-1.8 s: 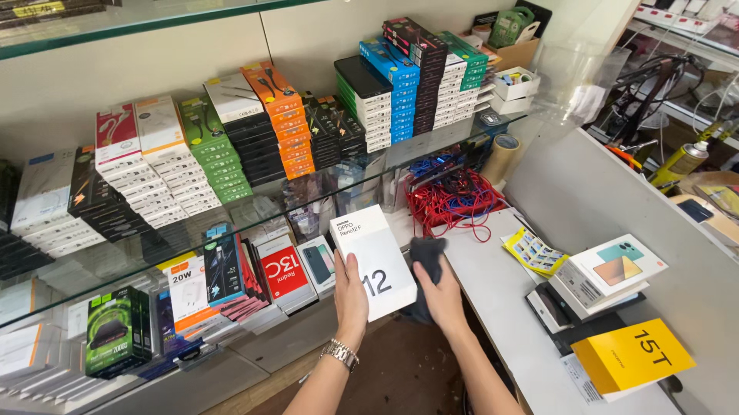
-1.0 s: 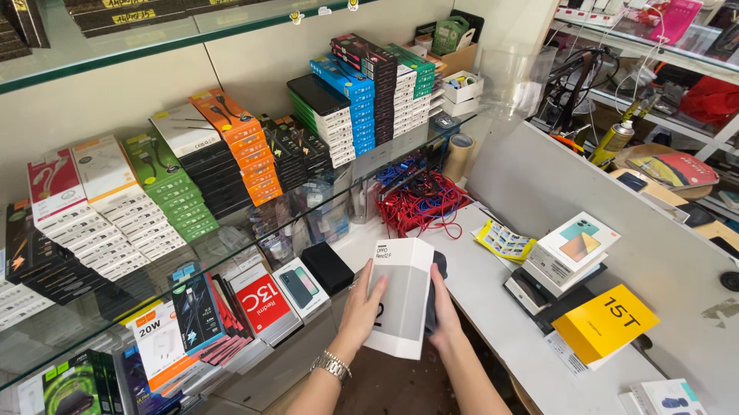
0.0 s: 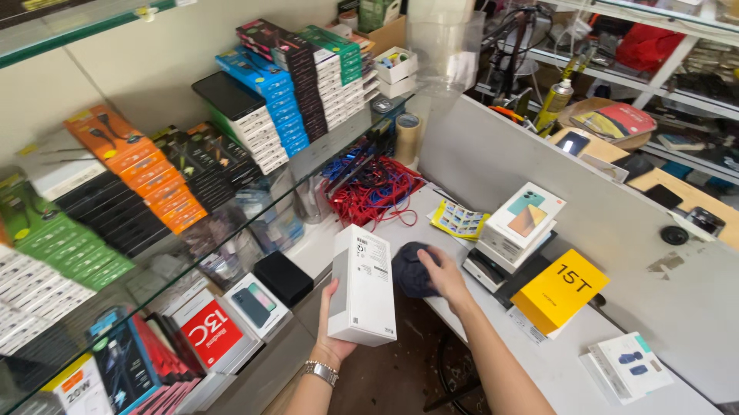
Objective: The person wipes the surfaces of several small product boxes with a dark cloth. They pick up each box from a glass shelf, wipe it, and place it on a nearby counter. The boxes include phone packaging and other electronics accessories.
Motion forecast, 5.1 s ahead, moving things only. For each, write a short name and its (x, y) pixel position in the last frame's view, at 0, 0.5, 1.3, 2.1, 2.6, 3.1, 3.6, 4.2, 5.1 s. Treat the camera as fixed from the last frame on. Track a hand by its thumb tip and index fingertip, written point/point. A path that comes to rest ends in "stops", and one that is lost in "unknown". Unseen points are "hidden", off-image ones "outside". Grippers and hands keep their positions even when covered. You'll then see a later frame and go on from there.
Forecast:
white OPPO Reno12 F phone box: (363, 286) (404, 268) (362, 265) (384, 254) (386, 261) (398, 286) (419, 274) (583, 264) (584, 272)
dark cleaning cloth: (413, 270) (437, 262) (407, 255) (415, 263) (421, 274) (417, 228) (438, 248) stops
left hand: (332, 278)/(363, 276) (372, 266)/(408, 266) (343, 265)/(361, 267) (375, 254)/(386, 253) (370, 256)/(390, 261) (378, 279)/(398, 284) (390, 258)/(402, 256) (538, 271)/(534, 280) (485, 261)/(492, 269)
right hand: (420, 251)/(426, 249) (462, 272)/(465, 265) (412, 263)/(420, 247) (407, 269)/(415, 258) (415, 288)/(421, 272) (409, 216)/(417, 205) (427, 259)/(436, 240) (600, 261)/(611, 260) (529, 248)/(528, 242)

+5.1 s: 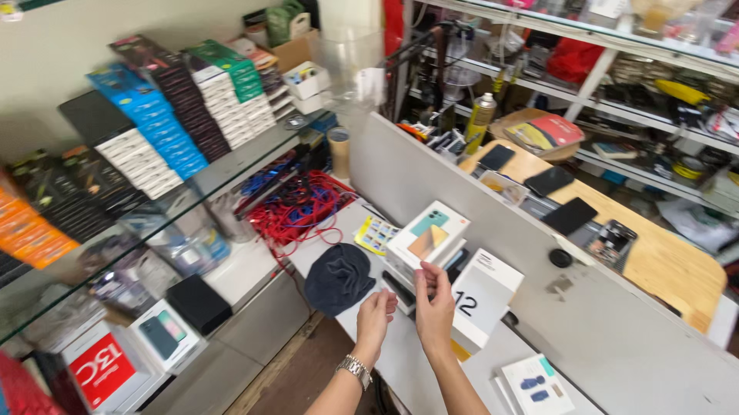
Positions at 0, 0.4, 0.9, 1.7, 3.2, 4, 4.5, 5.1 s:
dark cleaning cloth: (338, 278) (336, 278) (314, 292) (187, 360) (176, 297) (237, 300) (241, 311) (287, 302)
red and white Redmi 13C box: (99, 369) (99, 369) (99, 369) (99, 371) (174, 340) (220, 319) (223, 321) (251, 339)
left hand: (385, 289)/(396, 296) (328, 301)/(332, 296) (275, 308)/(282, 306) (128, 413)/(114, 409) (176, 358)/(190, 322) (235, 343)/(218, 311) (244, 338)/(221, 306) (265, 331)/(249, 298)
right hand: (418, 277)/(423, 269) (343, 292)/(355, 274) (316, 283)/(327, 272) (184, 336)/(206, 326) (189, 301)/(188, 274) (261, 280)/(260, 271) (255, 275)/(247, 265) (311, 268)/(306, 258)

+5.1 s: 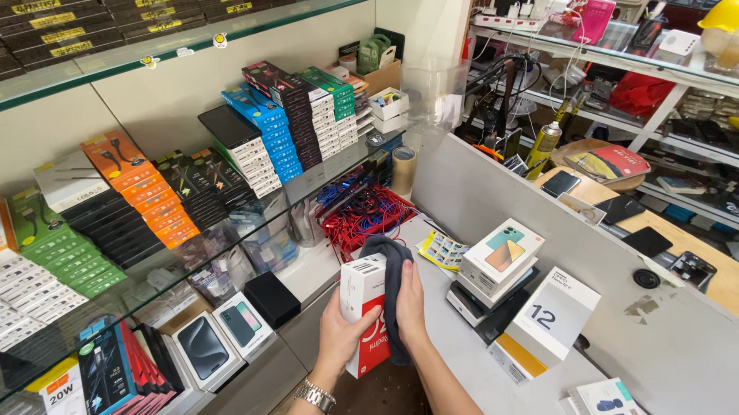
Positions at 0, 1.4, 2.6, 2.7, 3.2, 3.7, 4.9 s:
dark cleaning cloth: (393, 288) (350, 269) (467, 285) stops
red and white Redmi 13C box: (365, 316) (333, 293) (431, 298) (462, 302) (573, 304) (578, 296) hidden
left hand: (379, 309)/(361, 280) (321, 281)/(338, 278) (413, 279)/(406, 293) (445, 277)/(438, 290) (545, 294)/(538, 284) (527, 282)/(524, 278) (207, 320)/(216, 316)
right hand: (412, 260)/(401, 253) (348, 291)/(359, 274) (460, 277)/(444, 286) (483, 291)/(472, 294) (595, 311)/(578, 315) (560, 292)/(571, 280) (258, 307)/(258, 300)

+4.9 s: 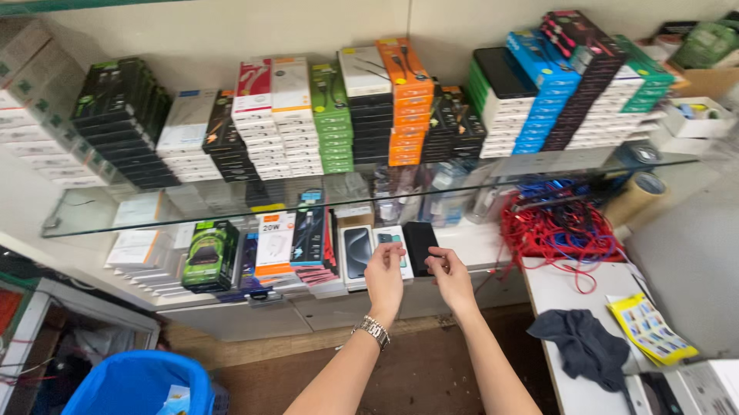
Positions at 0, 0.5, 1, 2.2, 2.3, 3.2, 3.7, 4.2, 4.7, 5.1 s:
stack of black, blue and pink cable boxes: (309, 236) (309, 236) (314, 236) (177, 282) (148, 270) (77, 197) (92, 177) (90, 144) (106, 142) (102, 159)
left hand: (395, 247)/(399, 246) (286, 246)/(298, 252) (305, 246)/(321, 252) (178, 301)/(203, 319) (145, 290)/(176, 307) (58, 214)/(88, 241) (71, 197)/(98, 207) (74, 182)/(82, 189) (125, 195)/(134, 196) (139, 211)/(142, 207)
right hand: (431, 259)/(430, 250) (340, 246)/(345, 255) (327, 243)/(329, 255) (204, 280)/(226, 291) (177, 269)/(200, 281) (94, 217)/(130, 233) (113, 193)/(139, 200) (121, 194)/(152, 181) (121, 195)/(113, 191) (162, 207)/(157, 205)

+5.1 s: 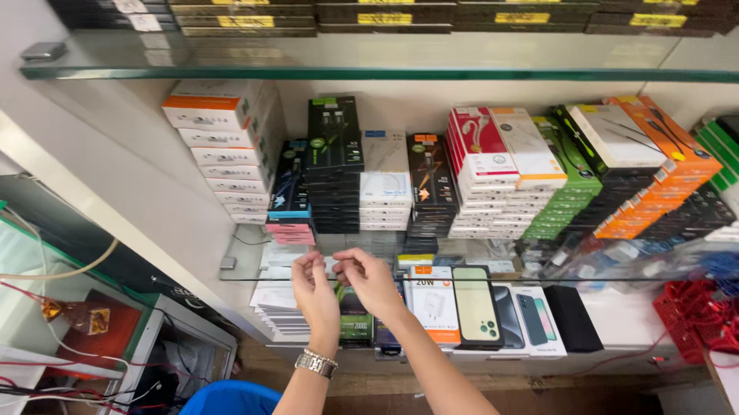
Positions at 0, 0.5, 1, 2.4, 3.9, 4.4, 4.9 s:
white Samsung Galaxy phone box: (537, 319) (537, 319) (537, 319) (537, 319) (578, 353) (696, 396) (713, 405)
black box picturing a pale green iPhone: (476, 305) (476, 305) (460, 303) (458, 298) (466, 302) stops
left hand: (317, 263)/(317, 258) (442, 306)/(444, 303) (446, 332)/(445, 331) (444, 332)/(446, 336) (568, 341)/(572, 345) (681, 367)/(685, 373) (715, 380)/(711, 374)
right hand: (345, 262)/(335, 258) (470, 306)/(454, 303) (484, 319)/(478, 326) (497, 327)/(494, 326) (629, 392)/(615, 381) outside outside

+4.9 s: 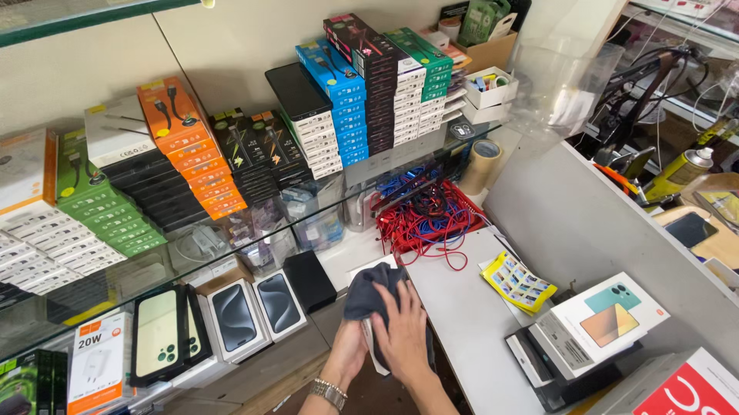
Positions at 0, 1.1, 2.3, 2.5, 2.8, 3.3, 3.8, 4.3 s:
dark cleaning cloth: (374, 293) (358, 307) (346, 318) (400, 311) (435, 315) (458, 325) (479, 347) (502, 371)
white Samsung Galaxy phone box: (375, 317) (346, 321) (317, 324) (351, 345) (389, 344) (368, 313) (472, 367) outside
left hand: (358, 299)/(371, 291) (351, 336)/(347, 304) (318, 307)/(326, 309) (342, 318)/(358, 328) (388, 318)/(368, 317) (355, 288)/(351, 299) (458, 334)/(455, 323) outside
right hand: (378, 314)/(386, 283) (362, 289)/(369, 276) (355, 313)/(366, 302) (416, 293)/(394, 287) (422, 316)/(388, 316) (454, 306)/(463, 316) (489, 395)/(487, 372) outside

